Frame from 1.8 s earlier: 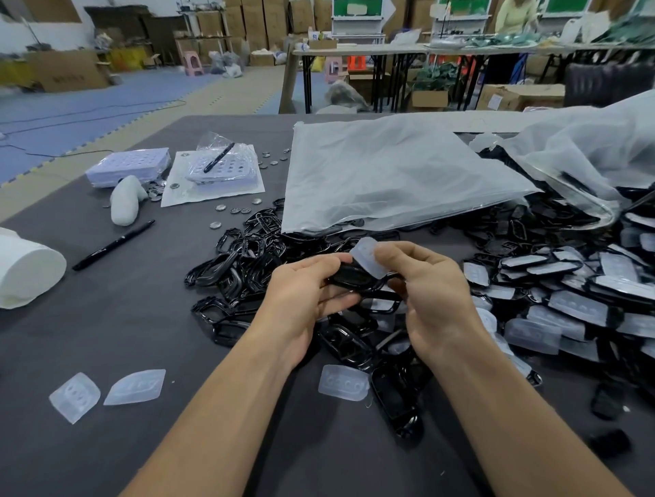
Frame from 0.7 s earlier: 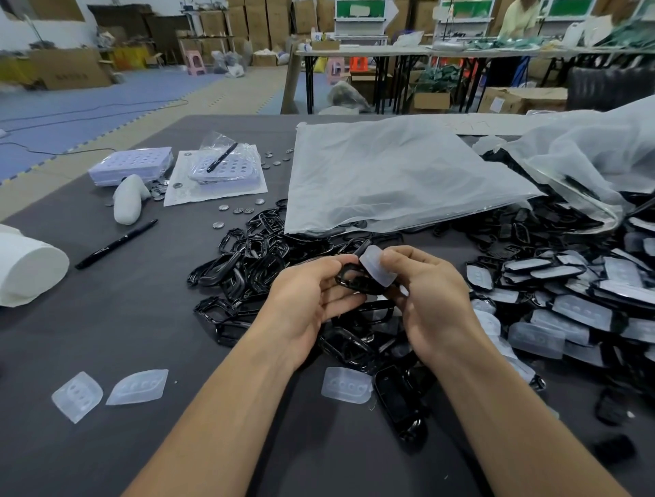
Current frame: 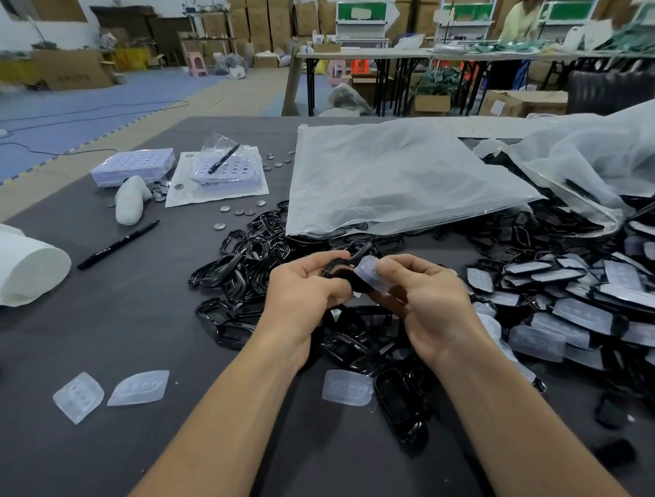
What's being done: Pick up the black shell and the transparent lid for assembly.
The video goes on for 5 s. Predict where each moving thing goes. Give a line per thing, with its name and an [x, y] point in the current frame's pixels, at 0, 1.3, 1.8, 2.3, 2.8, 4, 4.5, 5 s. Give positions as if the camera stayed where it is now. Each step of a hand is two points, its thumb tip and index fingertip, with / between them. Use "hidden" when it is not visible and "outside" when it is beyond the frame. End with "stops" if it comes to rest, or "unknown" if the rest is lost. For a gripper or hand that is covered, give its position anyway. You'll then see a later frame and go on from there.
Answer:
black key fob shell: [350, 275] [345, 267] [347, 269] [348, 267] [356, 270] [363, 276] [364, 282] [367, 276]
transparent lid: [372, 274] [365, 282] [374, 286] [383, 262] [363, 271] [361, 276] [363, 282] [366, 276]
left hand: [348, 297]/[353, 260] [341, 266]/[350, 247] [342, 268]/[343, 253] [333, 267]/[334, 253] [333, 248]/[364, 255] [350, 282]/[364, 266] [356, 281]/[365, 272] [343, 287]/[364, 266]
right hand: [372, 264]/[377, 267] [366, 275]/[367, 263] [372, 274]/[378, 270] [382, 263]/[389, 256] [363, 267]/[366, 266] [372, 277]/[371, 268] [367, 276]/[365, 274] [380, 276]/[366, 265]

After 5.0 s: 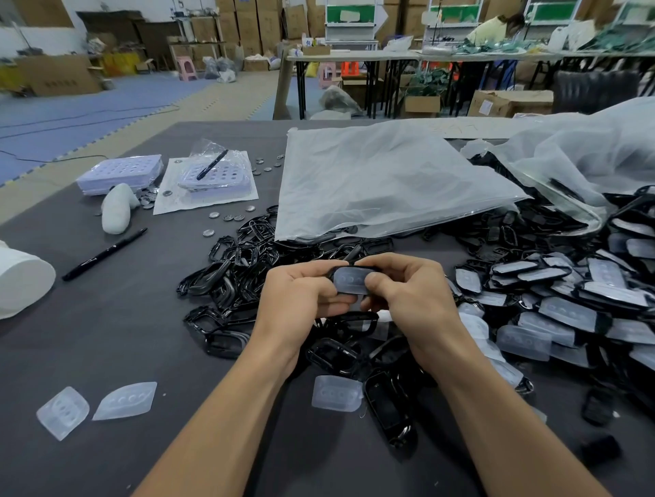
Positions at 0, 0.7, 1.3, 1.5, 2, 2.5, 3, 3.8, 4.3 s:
black key fob shell: [354, 280] [349, 289] [345, 280] [343, 280] [337, 274] [343, 275] [348, 284] [350, 280] [349, 277]
transparent lid: [353, 280] [349, 289] [344, 279] [342, 279] [338, 272] [341, 273] [348, 284] [348, 280] [349, 276]
left hand: [331, 291]/[351, 270] [345, 273]/[358, 266] [342, 296]/[350, 280] [341, 292]/[344, 275] [338, 283]/[337, 267] [345, 286]/[347, 274] [343, 275]/[349, 274] stops
right hand: [367, 279]/[353, 269] [359, 273]/[348, 280] [358, 290]/[342, 268] [367, 292]/[348, 266] [346, 275]/[351, 279] [352, 274]/[357, 259] [351, 273]/[352, 274] [366, 278]/[349, 265] [352, 279]/[352, 261]

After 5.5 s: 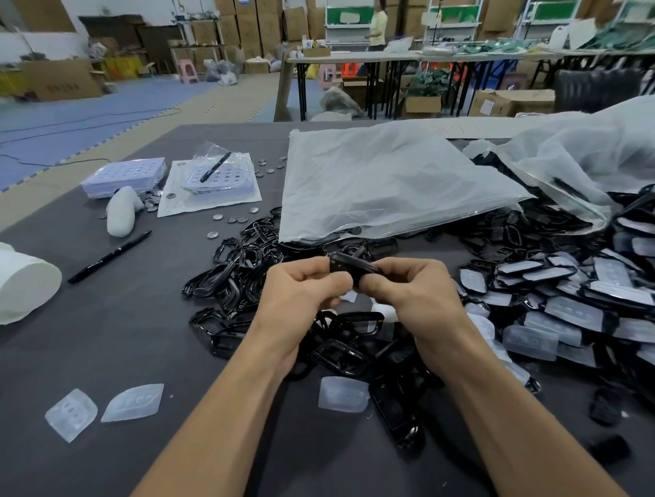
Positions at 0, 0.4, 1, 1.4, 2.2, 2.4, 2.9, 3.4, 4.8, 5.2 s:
black key fob shell: [354, 267] [354, 266] [353, 265] [353, 264] [349, 273] [348, 278] [354, 284] [351, 285] [355, 283] [362, 278]
transparent lid: [356, 261] [355, 258] [354, 256] [353, 258] [350, 273] [349, 277] [354, 284] [351, 284] [353, 283] [359, 279]
left hand: [351, 282]/[359, 271] [355, 275]/[358, 272] [347, 272]/[342, 263] [347, 279]/[348, 265] [351, 282]/[343, 255] [346, 278]/[341, 258] [339, 275]/[343, 269] [348, 281]/[356, 275] [342, 278]/[349, 274] [331, 300]/[353, 276]
right hand: [356, 280]/[352, 276] [367, 274]/[361, 272] [362, 272]/[363, 272] [362, 274]/[367, 269] [363, 281]/[361, 256] [359, 284]/[353, 268] [364, 286]/[356, 273] [364, 283]/[353, 273] [364, 290]/[352, 268] [377, 287]/[360, 263]

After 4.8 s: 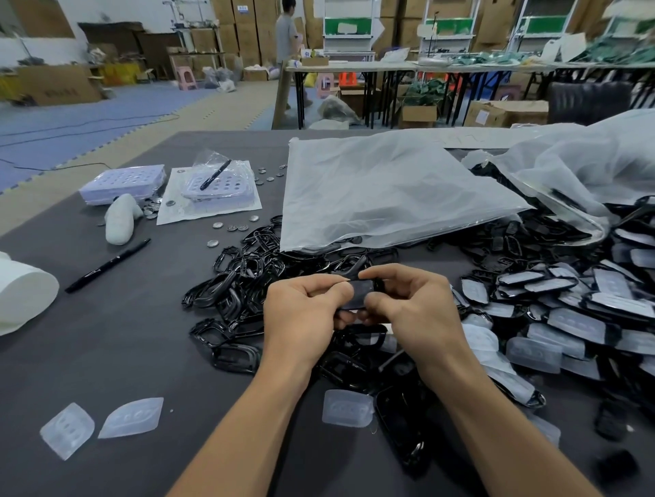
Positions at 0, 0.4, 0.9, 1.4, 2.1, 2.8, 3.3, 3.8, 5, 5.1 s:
black key fob shell: [359, 293] [365, 289] [356, 276] [357, 280] [351, 287] [355, 274] [360, 281] [358, 280] [362, 286] [361, 286]
transparent lid: [357, 293] [362, 290] [355, 276] [357, 278] [351, 286] [394, 262] [375, 278] [383, 270] [360, 282] [359, 282]
left hand: [346, 288]/[353, 285] [334, 310]/[357, 286] [341, 290]/[347, 275] [346, 293]/[356, 275] [347, 297]/[355, 277] [336, 289]/[337, 276] [343, 279]/[349, 267] [350, 283]/[359, 279] [363, 285]/[366, 278] [363, 287]/[371, 280]
right hand: [368, 300]/[356, 278] [381, 298]/[364, 274] [374, 277]/[380, 277] [364, 285]/[373, 280] [353, 297]/[345, 267] [387, 270]/[394, 266] [369, 277]/[375, 274] [381, 267]/[386, 266] [357, 277]/[364, 273] [358, 279]/[366, 271]

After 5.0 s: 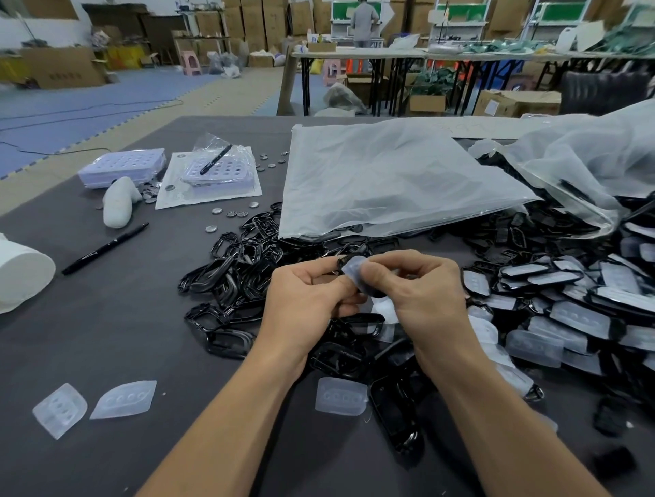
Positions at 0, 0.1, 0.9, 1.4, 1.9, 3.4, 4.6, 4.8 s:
black key fob shell: [359, 275] [358, 274] [359, 271] [355, 273] [357, 273] [363, 278] [357, 290] [359, 284]
transparent lid: [357, 271] [356, 270] [359, 266] [355, 268] [356, 269] [361, 277] [357, 290] [358, 284]
left hand: [361, 273]/[365, 266] [361, 275]/[369, 268] [356, 278]/[367, 268] [353, 276]/[362, 266] [353, 275]/[360, 268] [346, 279]/[352, 273] [350, 276]/[360, 275] [344, 273]/[360, 271]
right hand: [355, 265]/[362, 261] [356, 267]/[364, 259] [359, 263]/[369, 270] [356, 264]/[365, 274] [359, 269]/[374, 258] [367, 275]/[360, 266] [361, 279]/[355, 282] [374, 277]/[354, 270]

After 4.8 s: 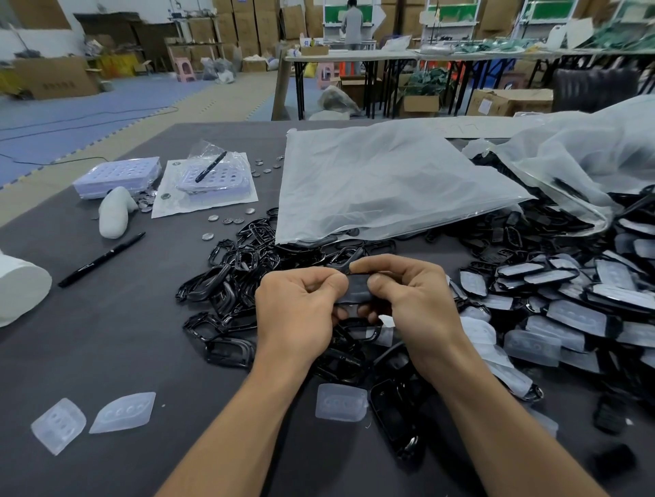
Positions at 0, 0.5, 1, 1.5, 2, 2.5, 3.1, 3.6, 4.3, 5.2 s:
black key fob shell: [356, 289] [360, 282] [353, 276] [358, 280] [363, 280] [364, 285] [373, 285] hidden hidden hidden
transparent lid: [355, 289] [358, 283] [352, 276] [358, 278] [361, 280] [363, 285] [373, 285] hidden hidden hidden
black shell frame: hidden hidden hidden hidden hidden hidden hidden hidden [354, 270] [314, 288]
left hand: [341, 278]/[357, 276] [346, 287]/[350, 275] [340, 280]/[348, 262] [346, 284]/[355, 267] [345, 292]/[357, 278] [346, 294]/[358, 277] [352, 286]/[358, 281] [470, 289]/[491, 285] [339, 275]/[346, 256] [328, 289]/[335, 276]
right hand: [371, 281]/[351, 275] [367, 291]/[355, 267] [360, 277]/[369, 264] [361, 273]/[374, 284] [366, 285]/[369, 269] [372, 270]/[370, 272] [375, 301]/[361, 263] [593, 316]/[570, 283] [473, 243]/[468, 246] [354, 282]/[354, 274]

